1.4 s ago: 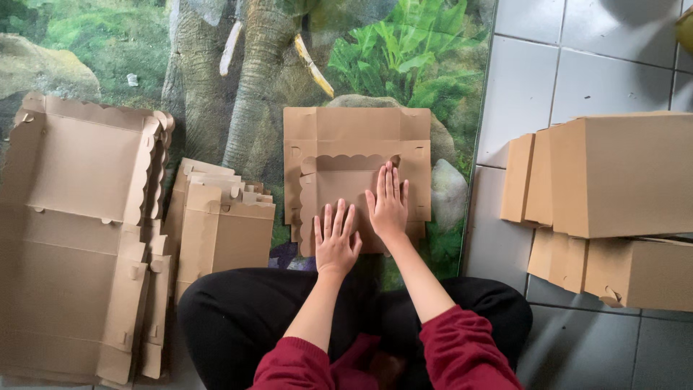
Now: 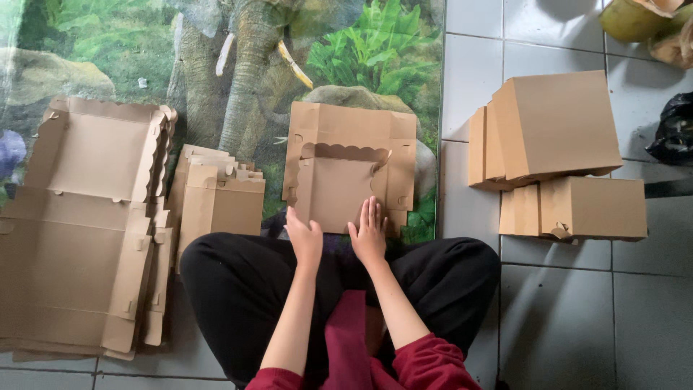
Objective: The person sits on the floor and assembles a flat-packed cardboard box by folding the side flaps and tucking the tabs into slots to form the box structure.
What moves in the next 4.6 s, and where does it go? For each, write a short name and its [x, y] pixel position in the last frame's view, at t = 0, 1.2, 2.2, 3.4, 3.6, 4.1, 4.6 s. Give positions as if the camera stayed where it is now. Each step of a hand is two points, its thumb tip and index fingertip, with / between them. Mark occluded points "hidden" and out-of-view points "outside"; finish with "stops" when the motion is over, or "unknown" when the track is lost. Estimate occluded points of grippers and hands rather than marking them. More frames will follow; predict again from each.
left hand: [310, 224]/[290, 206] [348, 240]/[328, 213] [354, 245]/[326, 218] [353, 244]/[329, 216] [347, 238]/[327, 215] [354, 245]/[324, 215] [332, 253]/[327, 227]
right hand: [349, 224]/[366, 201] [317, 206]/[307, 180] [319, 198]/[308, 156] [316, 206]/[307, 174] [326, 219]/[309, 189] [318, 189]/[305, 156] [345, 239]/[317, 205]

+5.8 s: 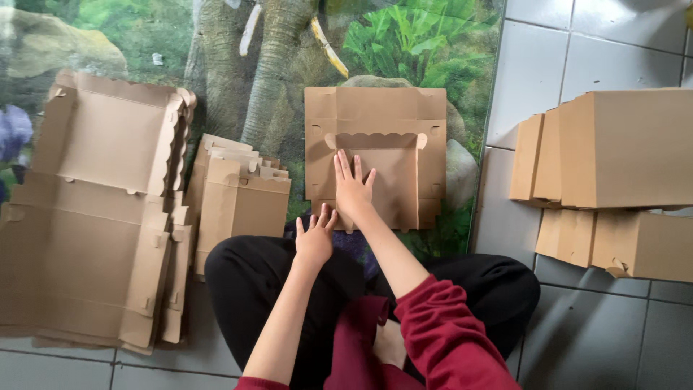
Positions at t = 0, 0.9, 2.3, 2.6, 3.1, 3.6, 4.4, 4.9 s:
brown cardboard box blank with scalloped lid: [375, 159] [374, 163] [374, 185] [373, 183] [373, 182] stops
left hand: [323, 238]/[335, 212] [340, 215]/[330, 202] [349, 237]/[345, 205] [350, 237]/[344, 203] [339, 219]/[337, 197] [331, 200]/[315, 173] [339, 199]/[345, 175] [343, 210]/[342, 182]
right hand: [345, 184]/[335, 158] [405, 230]/[402, 212] [377, 209]/[372, 180] [385, 198]/[380, 156] [387, 218]/[374, 181] [385, 226]/[374, 184] [359, 199]/[348, 172] [401, 213]/[388, 173]

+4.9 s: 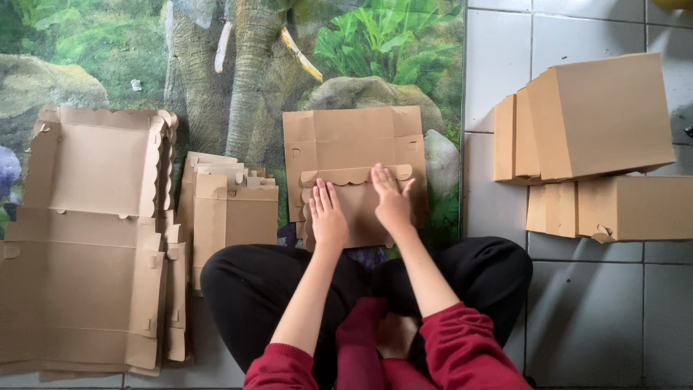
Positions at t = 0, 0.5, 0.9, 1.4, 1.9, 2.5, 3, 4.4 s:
left hand: [333, 212]/[329, 185] [377, 252]/[348, 216] [373, 274]/[347, 226] [373, 273]/[352, 229] [372, 272]/[346, 225] [375, 274]/[350, 215] [374, 274]/[348, 223] [370, 264]/[352, 227]
right hand: [389, 208]/[372, 170] [392, 191]/[395, 161] [334, 194]/[330, 166] [316, 185]/[303, 163] [341, 203]/[315, 174] [407, 192]/[407, 156] [342, 195]/[338, 169] [340, 198]/[338, 172]

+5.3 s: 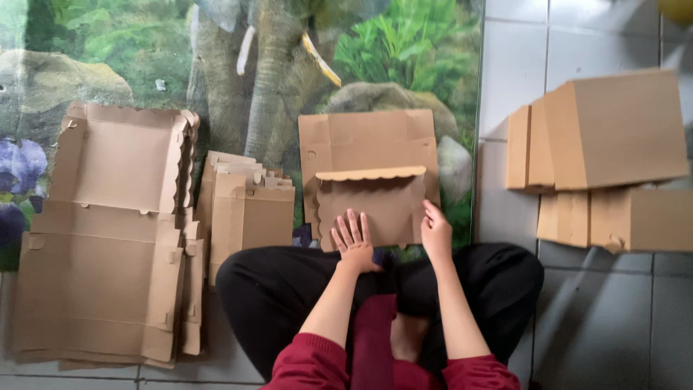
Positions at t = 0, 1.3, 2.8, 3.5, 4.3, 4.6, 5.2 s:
brown cardboard box blank with scalloped lid: [369, 179] [384, 152] [369, 164] [372, 157] [372, 153] [371, 152] [364, 148]
left hand: [381, 273]/[362, 214] [285, 218]/[285, 210] [349, 276]/[339, 248] [347, 273]/[342, 243] [345, 263]/[339, 231] [345, 266]/[339, 232] [363, 269]/[377, 238]
right hand: [425, 221]/[425, 200] [471, 114]/[483, 107] [383, 273]/[393, 239] [388, 264]/[401, 236] [386, 263]/[395, 232] [381, 266]/[390, 237] [383, 267]/[382, 235]

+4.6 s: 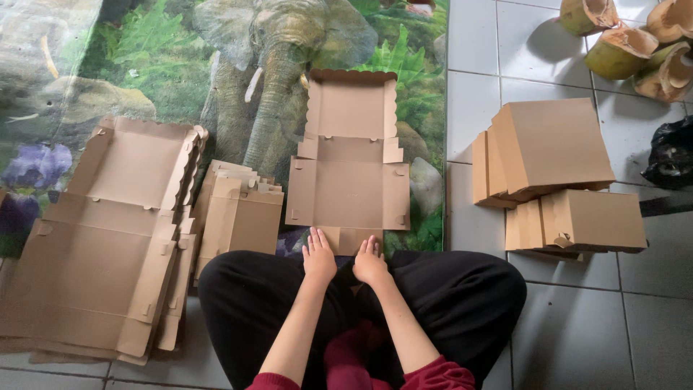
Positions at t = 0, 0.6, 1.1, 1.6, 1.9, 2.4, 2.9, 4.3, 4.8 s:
left hand: [323, 262]/[319, 232] [339, 265]/[352, 237] [337, 268]/[351, 244] [339, 265]/[349, 244] [339, 263]/[350, 244] [327, 243]/[332, 244] [272, 239]/[279, 237] [328, 248]/[332, 248] [329, 246]/[333, 249]
right hand: [357, 268]/[366, 242] [357, 263]/[357, 235] [359, 259]/[365, 232] [365, 271]/[362, 243] [365, 261]/[363, 236] [358, 273]/[362, 243] [355, 270]/[362, 244] [339, 256]/[326, 230] [342, 273]/[330, 244]

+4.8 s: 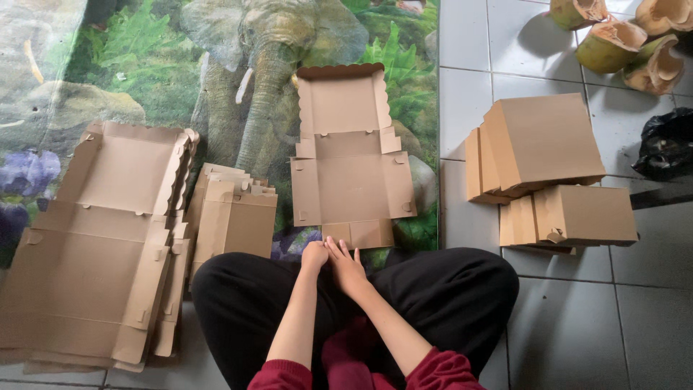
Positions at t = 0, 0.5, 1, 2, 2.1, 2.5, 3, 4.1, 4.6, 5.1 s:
brown cardboard box blank with scalloped lid: [350, 157] [345, 164] [346, 165] [337, 163] [338, 164] [337, 161] [334, 160] [333, 156] stops
left hand: [325, 245]/[329, 248] [313, 256]/[312, 251] [322, 259]/[318, 237] [351, 264]/[321, 236] [354, 262]/[322, 235] [357, 246]/[344, 219] [360, 248]/[355, 223] [367, 248]/[351, 221] stops
right hand: [339, 272]/[326, 244] [364, 238]/[351, 236] [399, 220]/[408, 210] [371, 240]/[366, 214] [370, 242]/[365, 214] [365, 248]/[364, 215] [365, 250]/[361, 219] [369, 203]/[363, 178] [372, 182]/[364, 158] [355, 163]/[367, 146]

